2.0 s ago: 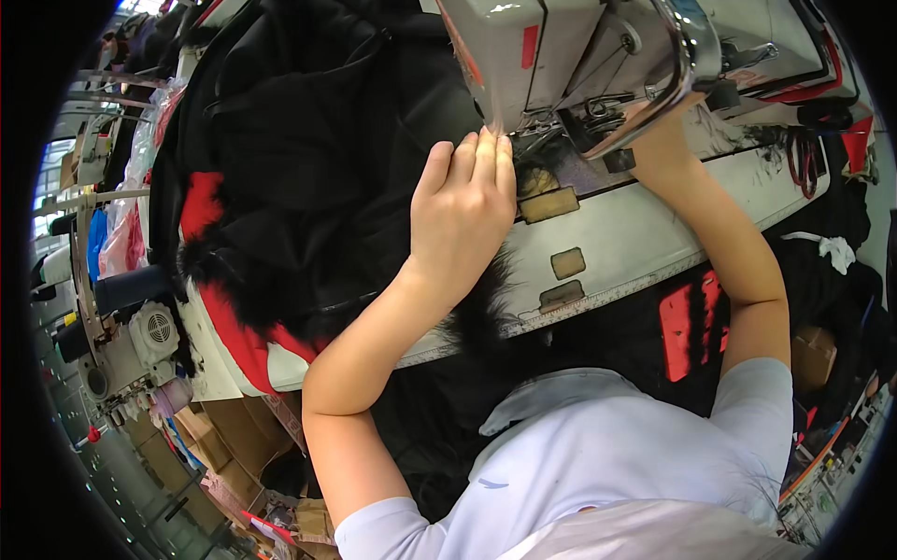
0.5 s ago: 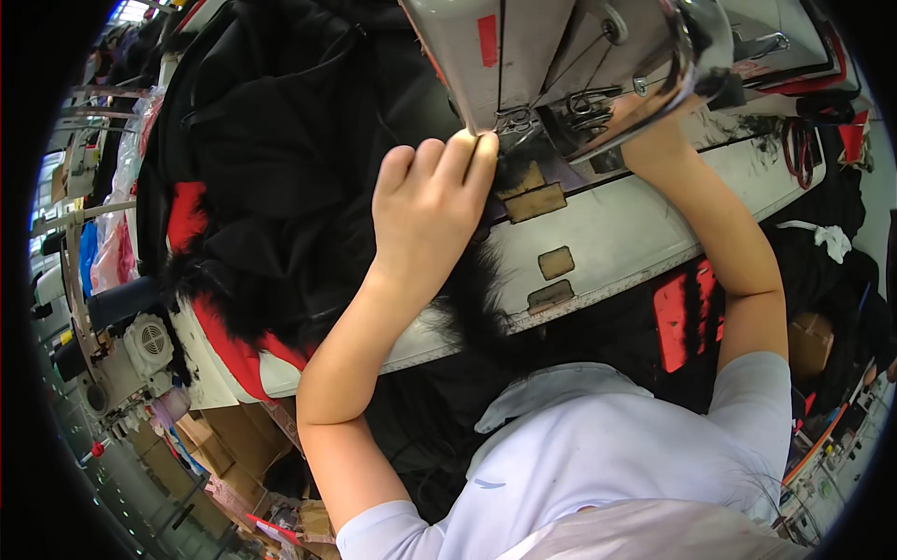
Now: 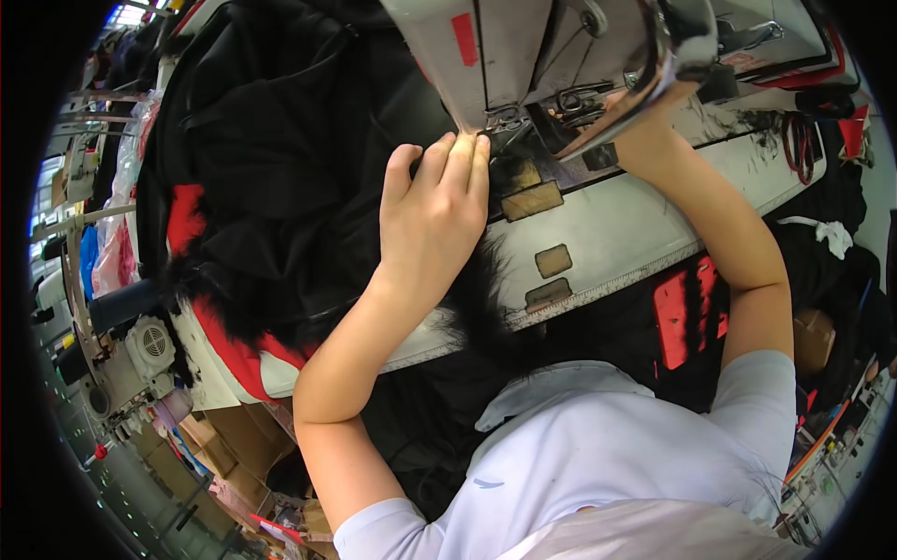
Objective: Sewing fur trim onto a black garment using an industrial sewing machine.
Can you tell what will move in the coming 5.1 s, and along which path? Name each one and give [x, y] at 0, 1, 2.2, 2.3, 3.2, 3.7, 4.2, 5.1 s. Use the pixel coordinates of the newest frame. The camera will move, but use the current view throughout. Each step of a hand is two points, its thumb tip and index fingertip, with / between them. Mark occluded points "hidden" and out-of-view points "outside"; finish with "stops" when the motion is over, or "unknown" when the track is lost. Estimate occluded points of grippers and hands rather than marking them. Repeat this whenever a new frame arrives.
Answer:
left hand: [463, 179]/[474, 145] [446, 170]/[448, 150] [468, 170]/[475, 152] [466, 167]/[473, 148] [480, 189]/[484, 159] [475, 185]/[487, 158] [463, 162]/[473, 142] [456, 193]/[454, 188]
right hand: [578, 126]/[571, 119] [576, 114]/[581, 115] [559, 143]/[563, 138] [560, 138]/[561, 134] [544, 145]/[535, 139] [551, 154]/[557, 147] [568, 140]/[566, 139] [562, 129]/[565, 128]

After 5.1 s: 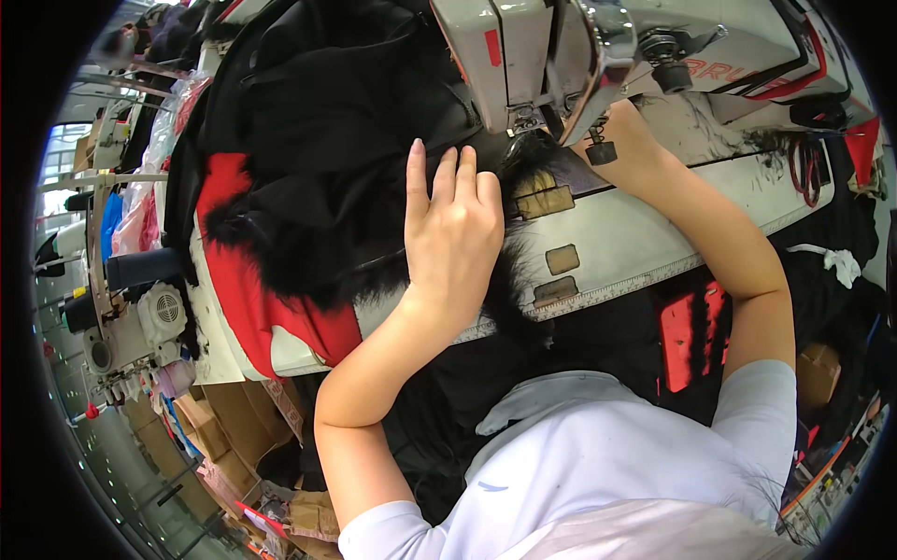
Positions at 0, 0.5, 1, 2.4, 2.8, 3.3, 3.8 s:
left hand: [477, 194]/[475, 188] [474, 197]/[474, 179] [472, 185]/[480, 169] [484, 198]/[484, 171] [472, 191]/[481, 171] [482, 184]/[487, 163] [483, 188]/[494, 160]
right hand: [576, 143]/[579, 142] [569, 138]/[577, 139] [594, 140]/[598, 140] [575, 140]/[578, 140] [581, 148]/[583, 146] [588, 154]/[595, 154] [603, 151]/[603, 155]

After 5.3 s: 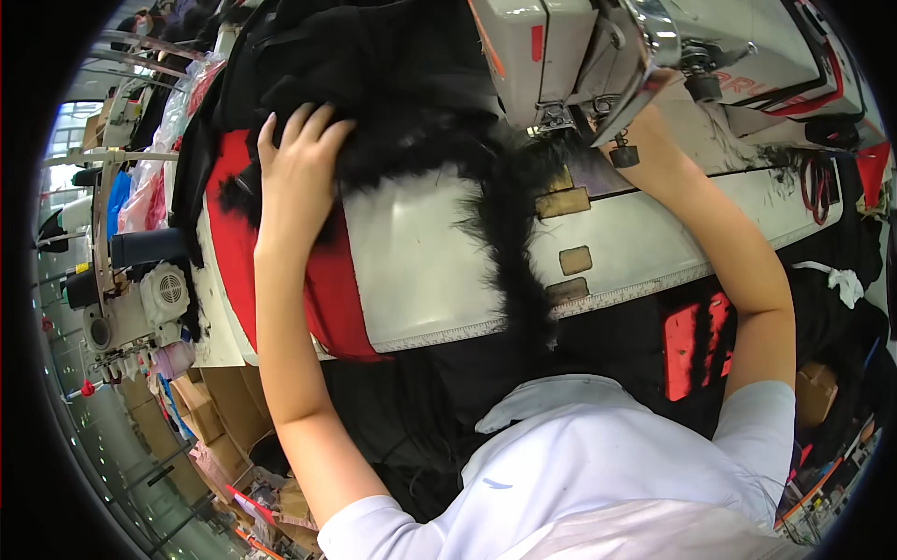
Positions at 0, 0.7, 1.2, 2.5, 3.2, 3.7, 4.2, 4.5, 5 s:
black garment with fur trim: [371, 101] [370, 127] [377, 127] [381, 132] [385, 128] [383, 127] [380, 133] [375, 129] [367, 117]
left hand: [322, 157]/[345, 121] [481, 181]/[481, 173] [506, 188]/[494, 194] [492, 175]/[504, 151] [505, 172]/[519, 150] [505, 156]/[509, 149] [509, 162]/[509, 156] [499, 168]/[512, 145] [459, 150]/[482, 139]
right hand: [597, 134]/[598, 140] [596, 127]/[590, 125] [595, 138]/[593, 138] [613, 131]/[612, 133] [591, 170]/[596, 163] [605, 167]/[603, 162] [599, 164]/[608, 160] [604, 159]/[607, 155] [601, 147]/[603, 145]

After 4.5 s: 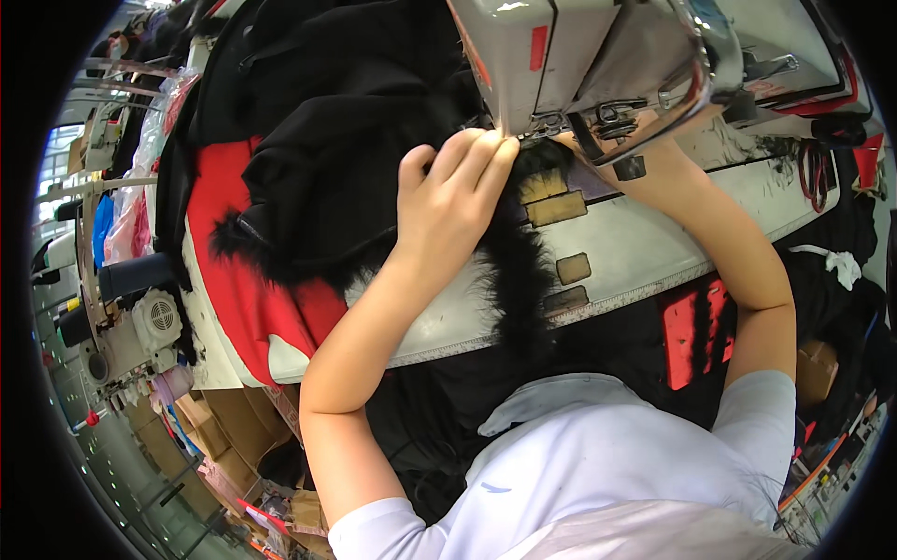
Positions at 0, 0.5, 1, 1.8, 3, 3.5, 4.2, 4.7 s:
black garment with fur trim: [350, 143] [341, 132] [338, 129] [339, 142] [359, 137] [360, 139] [355, 141] [355, 131]
left hand: [485, 175]/[497, 150] [441, 159]/[465, 146] [455, 186]/[449, 168] [471, 203]/[472, 178] [488, 177]/[505, 163] [489, 176]/[496, 163] [485, 158]/[495, 152] [454, 166]/[480, 137]
right hand: [595, 157]/[599, 153] [592, 144]/[594, 142] [562, 153]/[556, 139] [558, 138]/[574, 139] [615, 152]/[606, 142] [618, 148]/[603, 141] [608, 134]/[609, 136] [608, 131]/[609, 130]

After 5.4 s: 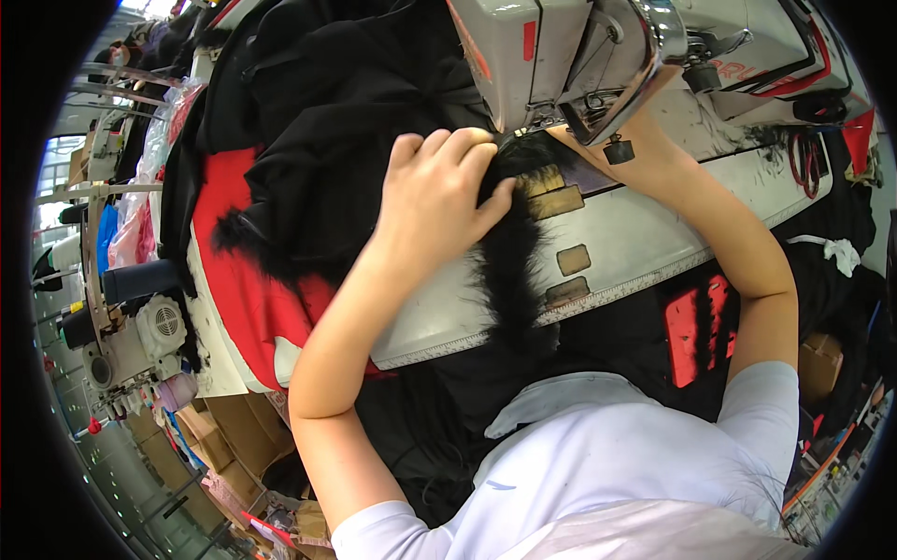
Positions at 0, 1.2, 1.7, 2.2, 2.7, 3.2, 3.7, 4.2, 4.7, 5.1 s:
black garment with fur trim: [356, 143] [364, 141] [367, 140] [370, 147] [370, 150] [374, 149] [366, 154] [372, 145] [381, 149] [387, 151]
left hand: [492, 179]/[487, 159] [483, 139]/[484, 145] [496, 173]/[504, 144] [491, 179]/[501, 151] [492, 173]/[499, 153] [494, 172]/[502, 148] [494, 170]/[498, 143] [480, 181]/[485, 149] [505, 165]/[510, 143] [501, 170]/[502, 150]
right hand: [564, 136]/[569, 130] [578, 140]/[587, 138] [576, 144]/[581, 137] [594, 147]/[605, 148] [611, 156]/[609, 150] [601, 149]/[603, 146] [609, 142]/[604, 143] [585, 144]/[589, 140] [622, 143]/[616, 137] [627, 136]/[613, 123]

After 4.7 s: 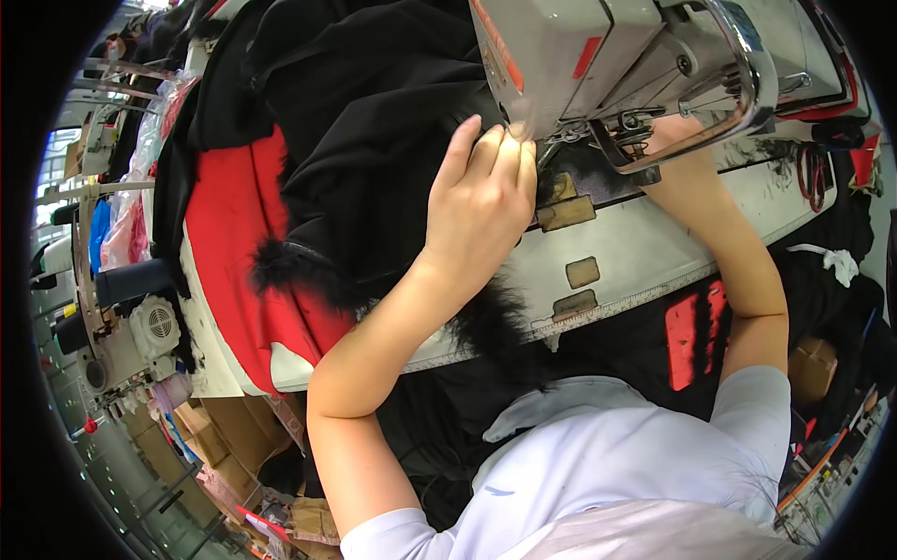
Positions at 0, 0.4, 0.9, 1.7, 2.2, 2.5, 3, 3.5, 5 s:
left hand: [512, 171]/[518, 148] [507, 176]/[509, 155] [505, 262]/[516, 238] [493, 235]/[492, 239] [504, 188]/[518, 158] [500, 191]/[521, 163] [493, 197]/[523, 158] [496, 198]/[510, 178] [496, 202]/[522, 167]
right hand: [634, 151]/[628, 145] [639, 144]/[625, 130] [636, 142]/[617, 126] [601, 144]/[601, 141] [596, 148]/[590, 142] [609, 153]/[599, 145] [609, 152]/[603, 146] [610, 152]/[605, 145] [619, 158]/[607, 144]

